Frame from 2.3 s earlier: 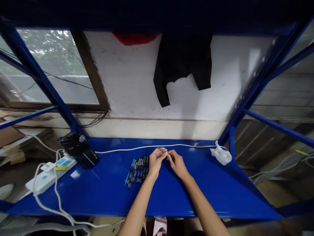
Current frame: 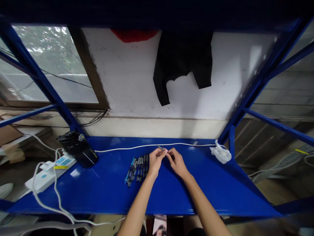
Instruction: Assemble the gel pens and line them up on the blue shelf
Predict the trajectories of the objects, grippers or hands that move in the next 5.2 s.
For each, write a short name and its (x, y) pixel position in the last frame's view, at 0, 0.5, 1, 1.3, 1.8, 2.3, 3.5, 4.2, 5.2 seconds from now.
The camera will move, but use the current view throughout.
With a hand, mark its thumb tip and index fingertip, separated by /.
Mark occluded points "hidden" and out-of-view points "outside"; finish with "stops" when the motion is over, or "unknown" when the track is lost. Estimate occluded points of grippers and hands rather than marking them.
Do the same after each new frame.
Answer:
black gel pen with grey grip: (162, 149) (162, 149) (163, 149) (163, 149) (163, 149) (163, 149) (163, 149) (174, 159) (168, 155)
left hand: (167, 150)/(166, 150) (167, 149)/(166, 150) (165, 148)/(165, 149) (165, 148)/(165, 149) (165, 148)/(165, 149) (165, 148)/(165, 149) (165, 150)/(168, 147) (172, 157)/(176, 154) (168, 158)/(171, 154)

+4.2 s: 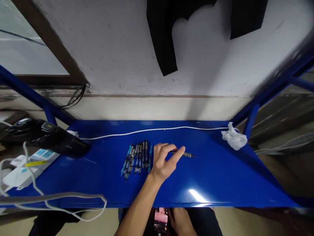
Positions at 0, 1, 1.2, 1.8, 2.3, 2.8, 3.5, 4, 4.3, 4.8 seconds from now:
black gel pen with grey grip: (183, 154) (174, 147) (174, 147) (181, 149) (184, 152) (181, 148) (171, 166) (172, 165) (186, 167) (186, 139)
left hand: (178, 149)/(186, 148) (174, 151)/(177, 146) (174, 152)/(177, 146) (181, 152)/(181, 148) (183, 153)/(183, 150) (182, 152)/(183, 149) (171, 162)/(172, 165) (172, 163)/(175, 165) (183, 172)/(180, 158) (142, 171)/(142, 167)
right hand: (169, 209)/(165, 210) (165, 217)/(167, 207) (168, 211)/(166, 205) (170, 214)/(166, 204) (167, 215)/(166, 206) (172, 213)/(165, 201) (177, 183)/(178, 171) (183, 172)/(179, 177) (202, 155)/(196, 157) (193, 124)/(196, 134)

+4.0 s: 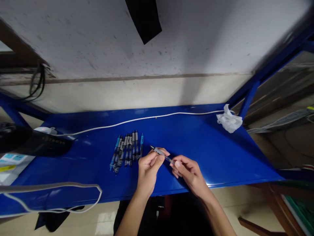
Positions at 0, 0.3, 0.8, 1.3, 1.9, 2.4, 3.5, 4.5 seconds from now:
black gel pen with grey grip: (163, 155) (179, 156) (179, 126) (179, 130) (177, 121) (156, 132) (150, 147) (148, 142)
bunch of black and blue gel pens: (127, 150) (127, 150) (127, 150) (127, 150) (127, 150) (130, 146) (134, 146) (130, 148)
left hand: (163, 155)/(167, 155) (175, 163)/(172, 148) (128, 167)/(128, 163) (117, 160)/(117, 159) (120, 157)/(119, 156) (132, 150)/(129, 142) (133, 151)/(132, 141) (116, 130)/(118, 128)
right hand: (175, 162)/(171, 166) (195, 143)/(190, 146) (186, 109)/(189, 120) (188, 114)/(190, 122) (187, 110)/(189, 120) (149, 144)/(151, 134) (149, 158)/(145, 149) (164, 189)/(156, 181)

